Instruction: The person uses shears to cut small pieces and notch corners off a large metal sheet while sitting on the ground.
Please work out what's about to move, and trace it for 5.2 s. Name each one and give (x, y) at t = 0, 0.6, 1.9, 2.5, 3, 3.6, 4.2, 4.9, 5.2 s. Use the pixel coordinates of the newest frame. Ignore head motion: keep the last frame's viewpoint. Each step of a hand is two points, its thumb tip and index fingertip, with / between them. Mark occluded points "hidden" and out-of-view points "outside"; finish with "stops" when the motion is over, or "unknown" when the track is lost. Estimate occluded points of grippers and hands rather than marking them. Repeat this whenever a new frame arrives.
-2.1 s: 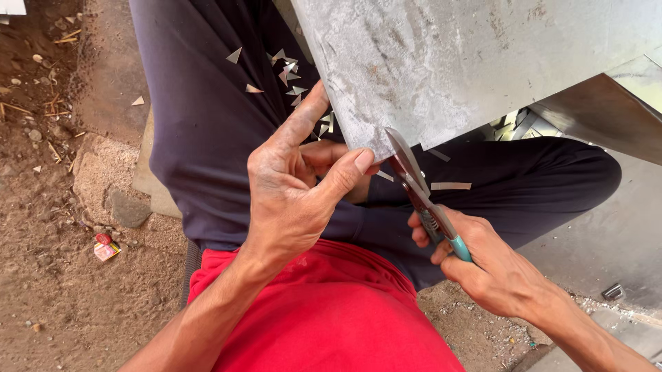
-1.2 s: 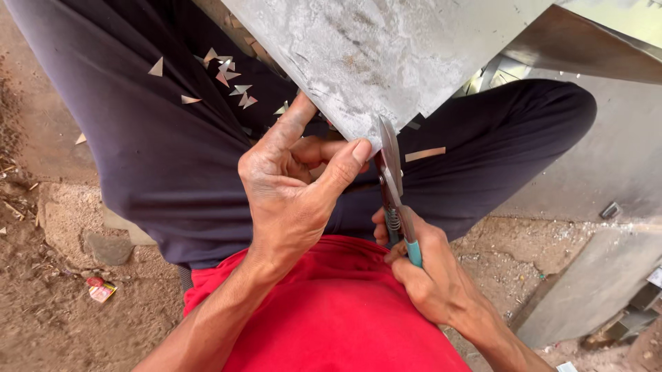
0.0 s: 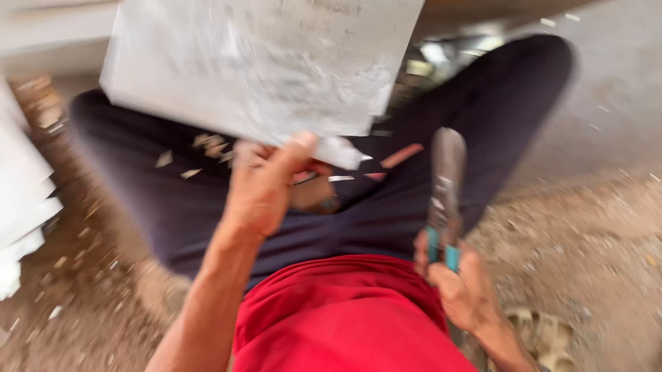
metal shears with teal handles: (445, 202) (439, 211) (369, 220) (434, 215) (350, 211) (385, 200) (319, 198) (403, 196) (410, 202)
metal sheet with heavy stains: (269, 64) (336, 83) (367, 89) (238, 66) outside outside stops
metal sheet with white patches: hidden hidden hidden outside outside outside (263, 36) (239, 90) (264, 108)
left hand: (315, 141)/(326, 141) (415, 157)/(416, 148) (299, 186)/(271, 177) (211, 117)/(235, 124) outside (146, 96)/(89, 55) (205, 172)/(185, 126) (292, 140)/(318, 161) (370, 139)/(382, 143)
right hand: (435, 273)/(420, 251) (427, 269)/(417, 261) (396, 274)/(382, 256) (436, 255)/(418, 244) (390, 254)/(375, 255) (396, 253)/(380, 248) (346, 257)/(328, 238) (409, 265)/(394, 235) (404, 283)/(384, 228)

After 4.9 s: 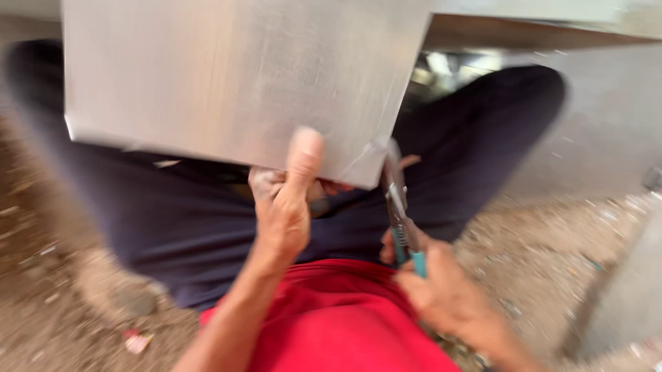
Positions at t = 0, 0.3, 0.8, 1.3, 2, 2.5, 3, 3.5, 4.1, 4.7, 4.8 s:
metal shears with teal handles: (399, 209) (406, 215) (405, 213) (433, 217) (426, 215) (420, 217) (337, 228) (356, 214) (372, 239) (361, 216) (371, 221)
metal sheet with white patches: (243, 81) (267, 104) (265, 112) (245, 78) (315, 101) (311, 110) (261, 81) (275, 80) (352, 77) (386, 69) (388, 63)
left hand: (302, 145)/(323, 169) (385, 153)/(392, 157) (384, 163)/(391, 161) (430, 149)/(416, 137) (424, 165)/(424, 159) (421, 162)/(423, 152) (232, 226)/(199, 165) (243, 229)/(233, 184) (215, 177)/(211, 159) (256, 194)/(233, 180) (258, 174)/(249, 160)
right hand: (402, 279)/(386, 247) (397, 297)/(377, 239) (392, 272)/(384, 262) (418, 273)/(411, 267) (406, 284)/(391, 258) (401, 280)/(386, 264) (384, 292)/(341, 255) (394, 263)/(388, 251) (402, 307)/(377, 267) (387, 271)/(384, 267) (405, 271)/(398, 267)

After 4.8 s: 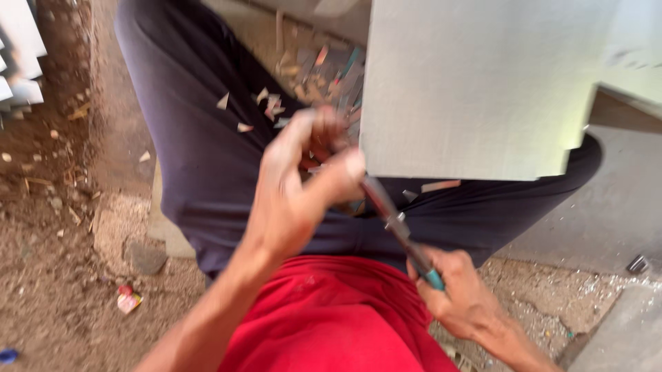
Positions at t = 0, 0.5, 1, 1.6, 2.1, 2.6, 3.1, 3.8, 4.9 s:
metal shears with teal handles: (399, 229) (409, 235) (387, 207) (390, 186) (448, 239) (427, 210) (410, 215) (437, 213) (436, 235)
metal sheet with white patches: (481, 88) (532, 7) (464, 25) (419, 34) (411, 59) (481, 87) (484, 98) (360, 81) (384, 58)
left hand: (357, 149)/(347, 135) (414, 146)/(414, 145) (285, 156)/(282, 135) (284, 165)/(245, 164) (320, 84)/(331, 133) (390, 147)/(391, 128) (397, 128)/(384, 141) (449, 135)/(444, 131) (322, 105)/(313, 104)
right hand: (423, 282)/(416, 278) (413, 287)/(408, 285) (421, 261)/(388, 229) (435, 216)/(431, 210) (451, 288)/(446, 286) (431, 279)/(409, 251) (406, 273)/(397, 264) (416, 271)/(400, 242) (436, 285)/(419, 272)

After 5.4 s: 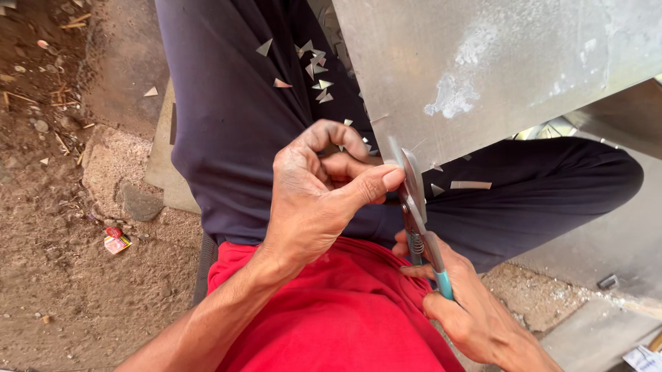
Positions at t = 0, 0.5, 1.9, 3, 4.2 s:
metal shears with teal handles: (419, 222) (419, 216) (505, 229) (492, 231) (496, 270)
metal sheet with white patches: (486, 67) (494, 61) (506, 73) (496, 62) (503, 87)
left hand: (391, 170)/(365, 155) (396, 173)/(348, 152) (557, 193)/(541, 179) (548, 192)/(532, 179) (435, 175)/(442, 165)
right hand: (432, 303)/(403, 237) (428, 277)/(420, 265) (470, 282)/(462, 246) (469, 293)/(456, 254) (507, 331)/(485, 287)

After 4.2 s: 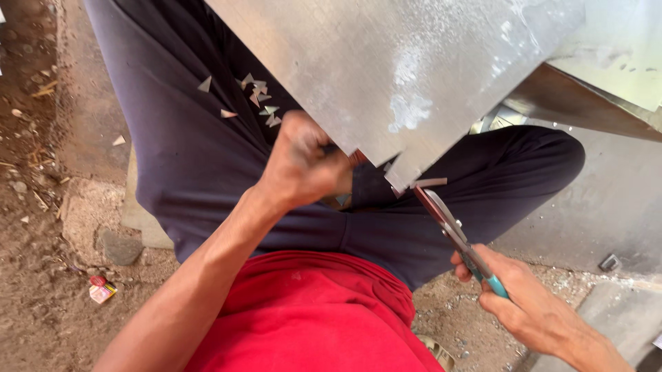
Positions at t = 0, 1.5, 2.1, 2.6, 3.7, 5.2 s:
metal shears with teal handles: (460, 240) (403, 186) (385, 194) (409, 187) (365, 178) (401, 208)
metal sheet with white patches: (398, 67) outside outside stops
smooth gray metal sheet: (615, 57) (615, 57) (615, 57) outside (433, 15) (301, 61)
left hand: (367, 158)/(370, 147) (86, 26)/(119, 46) outside outside (302, 98)/(305, 64) (405, 142)/(407, 143)
right hand: (479, 296)/(455, 259) (405, 234)/(395, 237) (394, 244)/(383, 238) (411, 246)/(398, 237) (363, 251)/(348, 224) (373, 259)/(366, 235)

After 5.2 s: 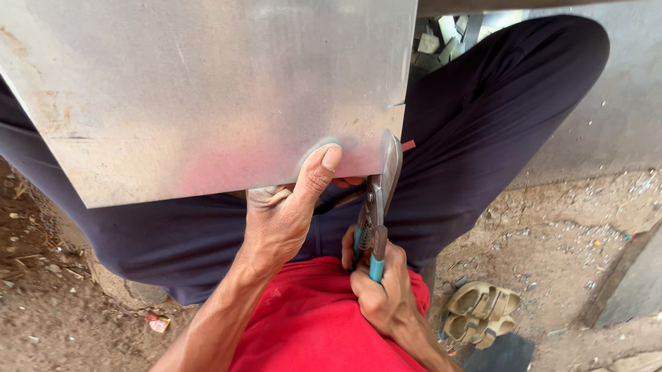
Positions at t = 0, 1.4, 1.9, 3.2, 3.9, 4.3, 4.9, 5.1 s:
metal shears with teal handles: (379, 207) (294, 189) (319, 172) (407, 200) (424, 230) (416, 223) (409, 225) (416, 227)
smooth gray metal sheet: (212, 93) outside (30, 107) (4, 103) (355, 103) (354, 110) (347, 110) (408, 138)
left hand: (332, 159)/(342, 153) (136, 212)/(96, 154) (159, 200)/(130, 147) (213, 157)/(239, 162) (403, 173)/(414, 170) (407, 176)/(416, 172) (407, 172)/(405, 164) (297, 163)/(297, 153)
right hand: (358, 272)/(348, 246) (340, 254)/(299, 215) (363, 243)/(343, 213) (399, 270)/(384, 258) (399, 305)/(387, 262) (395, 287)/(384, 263) (394, 287)/(382, 271) (400, 297)/(385, 272)

